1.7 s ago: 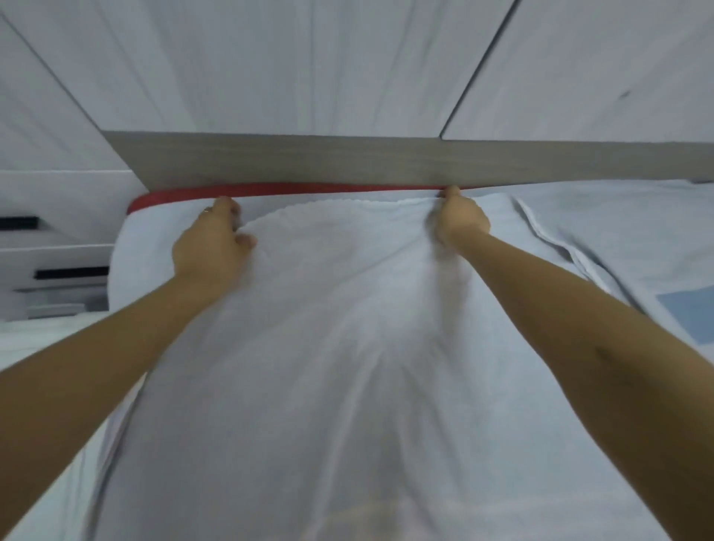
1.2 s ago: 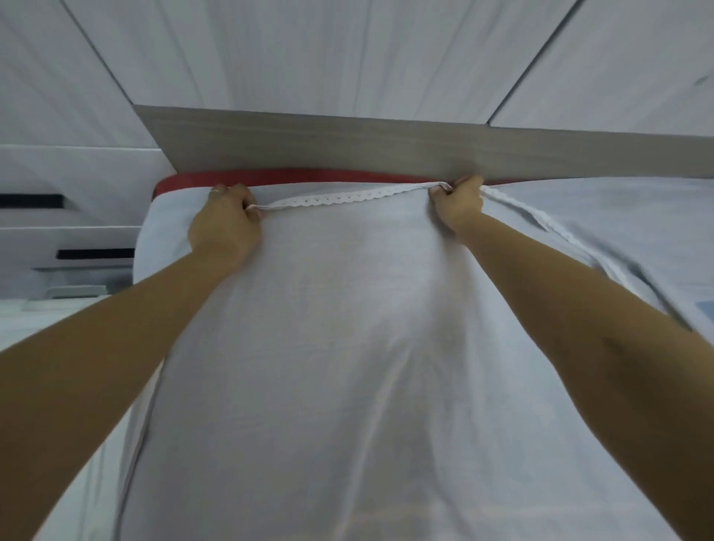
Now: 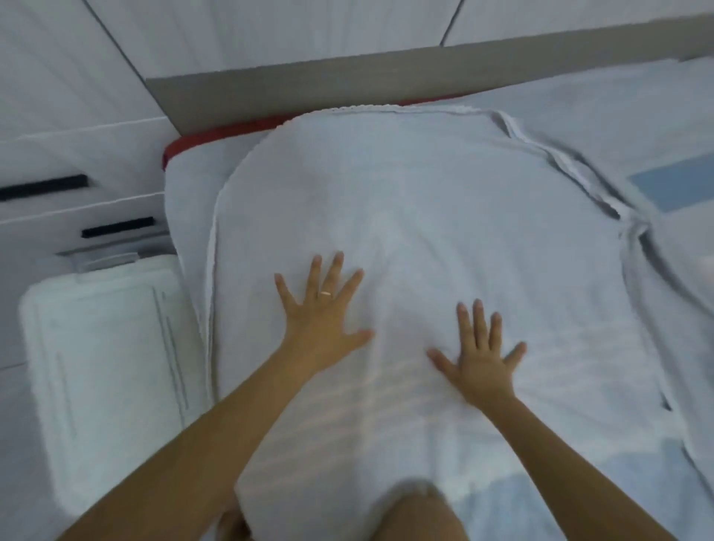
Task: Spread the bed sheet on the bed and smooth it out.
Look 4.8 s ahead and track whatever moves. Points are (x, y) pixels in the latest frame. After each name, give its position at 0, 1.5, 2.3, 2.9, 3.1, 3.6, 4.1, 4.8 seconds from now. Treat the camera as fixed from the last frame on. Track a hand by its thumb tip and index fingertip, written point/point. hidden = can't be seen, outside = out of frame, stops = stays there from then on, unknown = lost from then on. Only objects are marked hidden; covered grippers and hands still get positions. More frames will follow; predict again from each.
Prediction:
pale blue striped bed sheet: (413, 323) (479, 540) outside outside outside outside outside outside
left hand: (373, 328)/(356, 265) outside outside outside outside outside outside outside
right hand: (432, 348)/(467, 307) outside outside outside outside outside outside outside

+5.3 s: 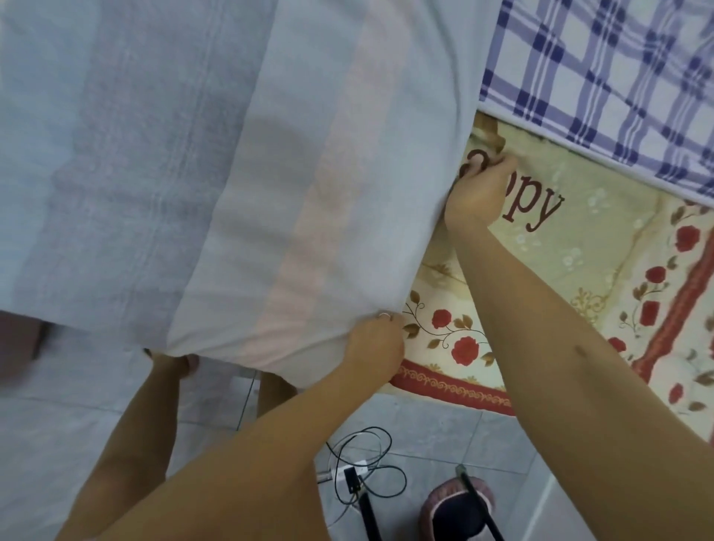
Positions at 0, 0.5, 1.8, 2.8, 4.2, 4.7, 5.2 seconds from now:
pale blue striped bed sheet: (212, 167) (218, 182) (155, 186) (22, 59) outside outside outside
left hand: (401, 333)/(397, 320) (281, 394)/(318, 335) (148, 362)/(182, 348) outside outside outside outside
right hand: (484, 161)/(488, 163) (418, 242)/(445, 208) (228, 367)/(246, 298) (107, 65)/outside outside outside outside

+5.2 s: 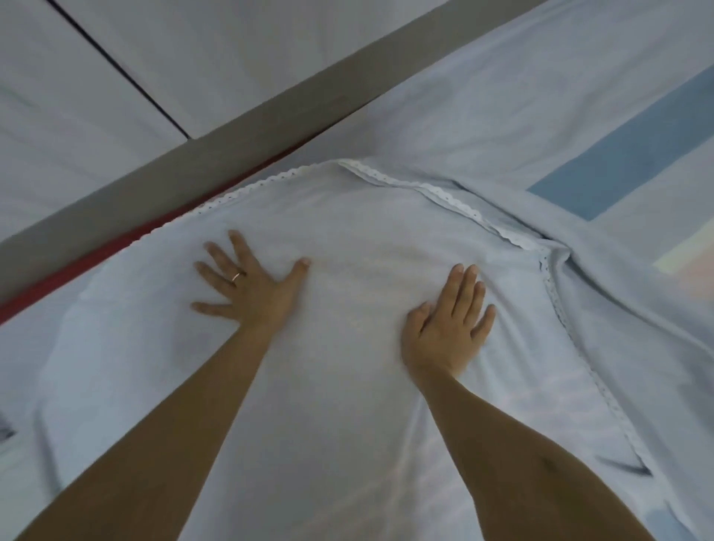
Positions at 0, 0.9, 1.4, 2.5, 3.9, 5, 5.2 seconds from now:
pale blue striped bed sheet: (357, 368) (391, 360) (406, 330) (383, 322) (288, 371) (258, 397) (307, 392)
left hand: (306, 260)/(229, 233) (339, 276)/(235, 228) (340, 273)/(240, 246) (339, 272)/(229, 225) (206, 273)/(176, 231) (138, 384)/(84, 354) (180, 372)/(116, 345)
right hand: (427, 307)/(463, 271) (477, 176)/(479, 174) (498, 96)/(487, 101) (352, 125)/(354, 126) (290, 257)/(290, 212) (294, 259)/(292, 217) (288, 261)/(287, 218)

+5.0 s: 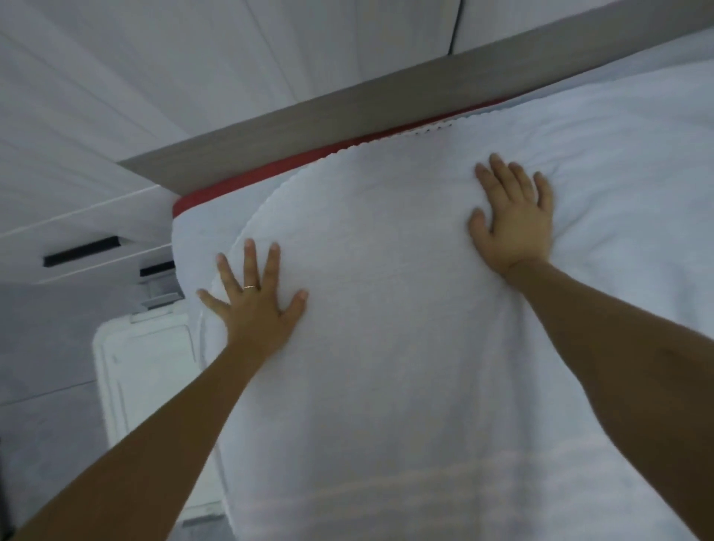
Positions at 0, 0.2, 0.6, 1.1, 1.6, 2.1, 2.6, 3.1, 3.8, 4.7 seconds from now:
pale blue striped bed sheet: (402, 335) (453, 345) (611, 431) outside outside outside outside outside outside outside
left hand: (297, 287)/(264, 244) (341, 286)/(300, 242) (621, 406)/(612, 311) outside outside outside outside outside outside outside
right hand: (478, 210)/(483, 169) (473, 210)/(480, 168) (699, 435)/outside outside outside outside outside outside outside outside

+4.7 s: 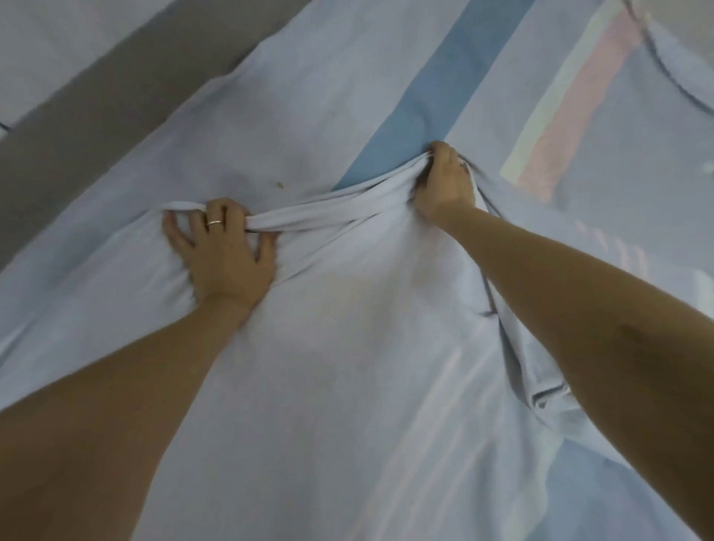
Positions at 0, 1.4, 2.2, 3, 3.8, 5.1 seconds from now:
pale blue striped bed sheet: (357, 368) (312, 279) (332, 289) (304, 289) (215, 334) (95, 527)
left hand: (263, 232)/(234, 221) (208, 171)/(205, 155) (209, 172)/(206, 155) (205, 171)/(192, 136) (99, 206)/(88, 212) outside
right hand: (426, 184)/(433, 151) (335, 115)/(338, 100) (340, 144)/(338, 141) (251, 129)/(248, 92) (247, 167)/(236, 122) outside

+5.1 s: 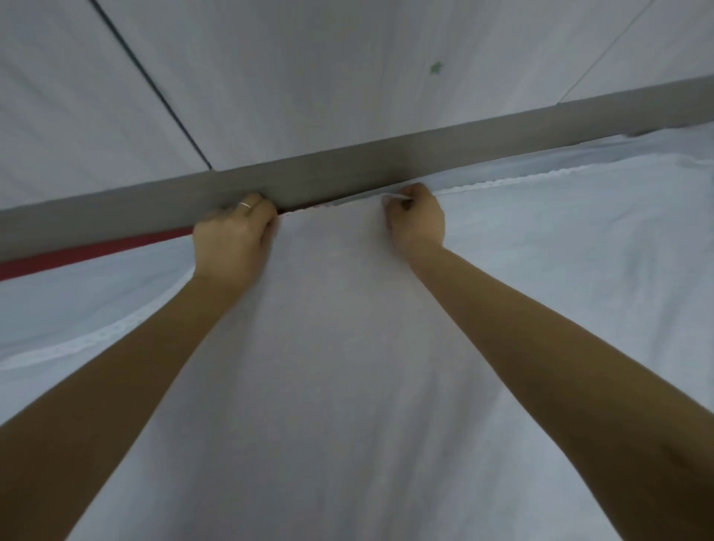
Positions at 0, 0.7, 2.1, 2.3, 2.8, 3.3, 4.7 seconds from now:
pale blue striped bed sheet: (368, 368) (321, 390) (438, 436) (504, 446) (577, 458) outside outside
left hand: (265, 214)/(264, 222) (218, 289)/(212, 243) (387, 468)/(408, 397) (462, 438)/(487, 360) (519, 396)/(534, 307) outside/(576, 502) outside
right hand: (392, 197)/(394, 196) (367, 230)/(359, 208) (518, 538)/(525, 481) (597, 500)/(636, 467) (622, 449)/(691, 449) (675, 523)/outside outside

